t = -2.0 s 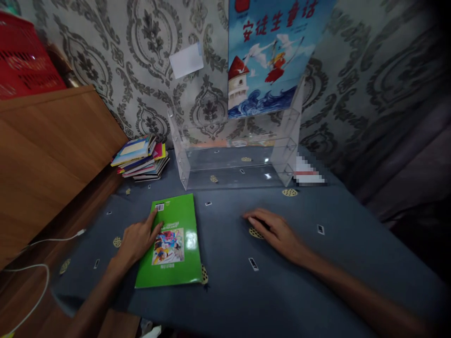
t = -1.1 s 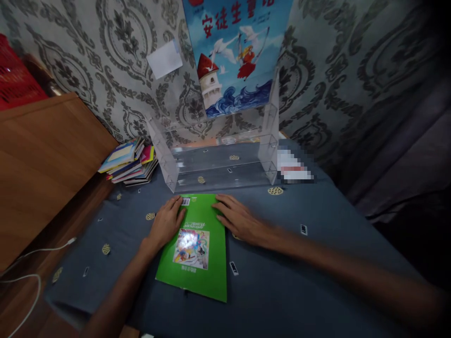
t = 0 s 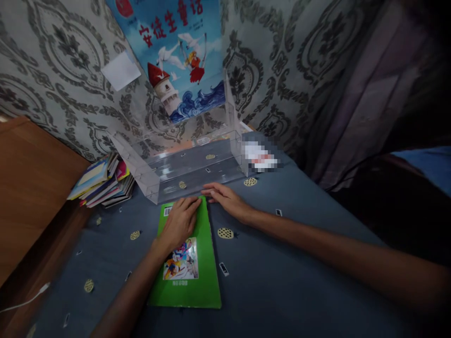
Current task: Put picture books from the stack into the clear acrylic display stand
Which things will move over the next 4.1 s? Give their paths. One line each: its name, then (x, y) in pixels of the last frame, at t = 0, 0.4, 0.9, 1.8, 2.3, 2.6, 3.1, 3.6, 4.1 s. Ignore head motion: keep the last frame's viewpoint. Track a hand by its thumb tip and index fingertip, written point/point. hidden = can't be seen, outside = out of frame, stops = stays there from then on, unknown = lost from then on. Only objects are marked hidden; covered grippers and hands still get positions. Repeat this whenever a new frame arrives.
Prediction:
green picture book: (184, 251) (185, 252) (183, 252) (181, 249) (180, 251) (178, 250) (177, 249) (177, 254) (171, 252)
left hand: (194, 211)/(205, 201) (194, 208)/(206, 197) (193, 208)/(205, 200) (195, 226)/(210, 223) (195, 282)/(218, 279) (196, 314)/(217, 307) (203, 337)/(215, 311) outside/(156, 304) (126, 309)/(139, 284)
right hand: (209, 191)/(200, 189) (212, 196)/(203, 192) (210, 200)/(201, 195) (210, 207)/(200, 203) (209, 209)/(200, 204) (208, 215)/(198, 208) (222, 316)/(194, 290) (221, 313)/(196, 300) outside/(187, 311)

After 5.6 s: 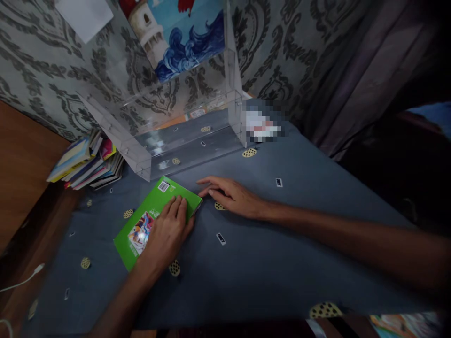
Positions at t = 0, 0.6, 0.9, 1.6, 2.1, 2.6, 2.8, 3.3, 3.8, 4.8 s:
green picture book: (155, 228) (156, 227) (156, 226) (155, 227) (152, 228) (149, 234) (147, 239) (147, 222) stops
left hand: (191, 215)/(189, 199) (186, 210)/(187, 203) (185, 210)/(186, 203) (188, 213)/(189, 203) (191, 215)/(190, 203) (180, 227)/(177, 206) (174, 220)/(171, 202) (166, 211)/(163, 196) (167, 266)/(169, 229) (159, 260)/(164, 240)
right hand: (209, 191)/(195, 185) (210, 187)/(196, 180) (210, 187)/(196, 179) (210, 189)/(196, 179) (204, 201)/(196, 201) (194, 211)/(182, 203) (185, 205)/(173, 198) (175, 198)/(168, 186) (175, 197)/(168, 184) (175, 244)/(154, 244)

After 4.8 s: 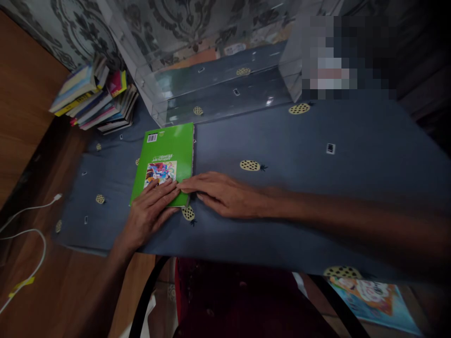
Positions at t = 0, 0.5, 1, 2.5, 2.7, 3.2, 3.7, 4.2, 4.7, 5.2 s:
green picture book: (165, 165) (165, 166) (165, 166) (166, 168) (165, 169) (166, 174) (168, 170) (166, 172) (221, 177) (241, 174)
left hand: (176, 207)/(184, 189) (172, 203)/(184, 189) (173, 204)/(185, 188) (190, 136)/(198, 126) (188, 137)/(196, 127) (188, 138)/(198, 126) (181, 139)/(184, 131) (151, 153)/(153, 143) (193, 155)/(194, 140) (207, 146)/(209, 131)
right hand: (196, 194)/(174, 191) (197, 194)/(174, 191) (199, 197)/(176, 203) (199, 208)/(191, 209) (197, 210)/(187, 210) (202, 215)/(188, 212) (201, 212)/(191, 207) (204, 217)/(190, 210) (261, 193)/(245, 182) (273, 170)/(257, 154)

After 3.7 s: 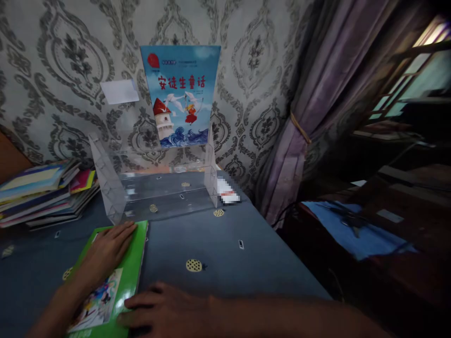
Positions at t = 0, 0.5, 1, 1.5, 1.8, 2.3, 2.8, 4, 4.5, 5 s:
green picture book: (107, 280) (103, 284) (167, 282) (185, 275) (185, 276) (185, 278) stops
left hand: (131, 237)/(138, 226) (92, 254)/(99, 239) (141, 254)/(145, 236) (156, 244)/(160, 228) (162, 238)/(166, 225) (191, 228)/(198, 218) (196, 225)/(207, 216) (198, 227)/(209, 221) (198, 234)/(209, 224) (200, 240)/(211, 226)
right hand: outside outside (200, 300)/(187, 286) (207, 269)/(195, 252) (200, 247)/(194, 228) (202, 248)/(195, 227) (201, 234)/(198, 211) (207, 246)/(199, 228) (209, 253)/(200, 233) (210, 256)/(201, 236)

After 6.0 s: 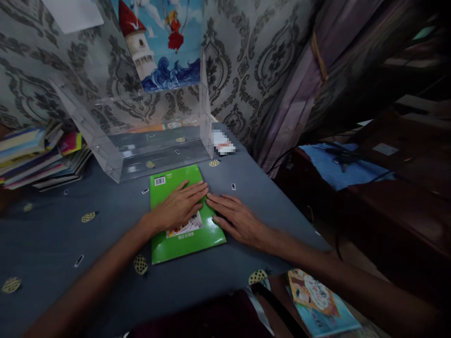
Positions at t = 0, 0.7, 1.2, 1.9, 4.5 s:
left hand: (201, 205)/(210, 192) (208, 231)/(221, 213) (215, 264)/(226, 237) (216, 274)/(216, 244) (155, 268)/(171, 252)
right hand: (213, 217)/(200, 203) (226, 247)/(209, 225) (237, 267)/(217, 244) (236, 264)/(217, 245) (152, 196)/(144, 183)

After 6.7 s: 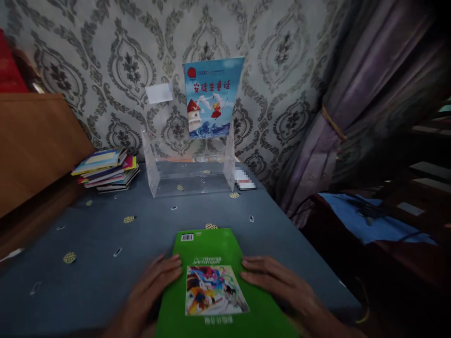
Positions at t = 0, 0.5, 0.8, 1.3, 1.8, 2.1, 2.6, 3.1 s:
green picture book: (214, 283) (203, 204) (201, 219) (202, 226) (203, 228) (203, 231) stops
left hand: (174, 301)/(181, 270) (171, 198)/(178, 197) (178, 194)/(184, 202) (180, 208)/(173, 217) (180, 206)/(183, 198) (180, 206)/(183, 198) (181, 206)/(183, 198) (194, 204)/(197, 197)
right hand: (260, 305)/(240, 277) (226, 205)/(230, 216) (216, 202)/(220, 215) (209, 207)/(221, 218) (199, 210)/(196, 212) (183, 216)/(179, 202) (198, 209)/(196, 196) (216, 192)/(208, 189)

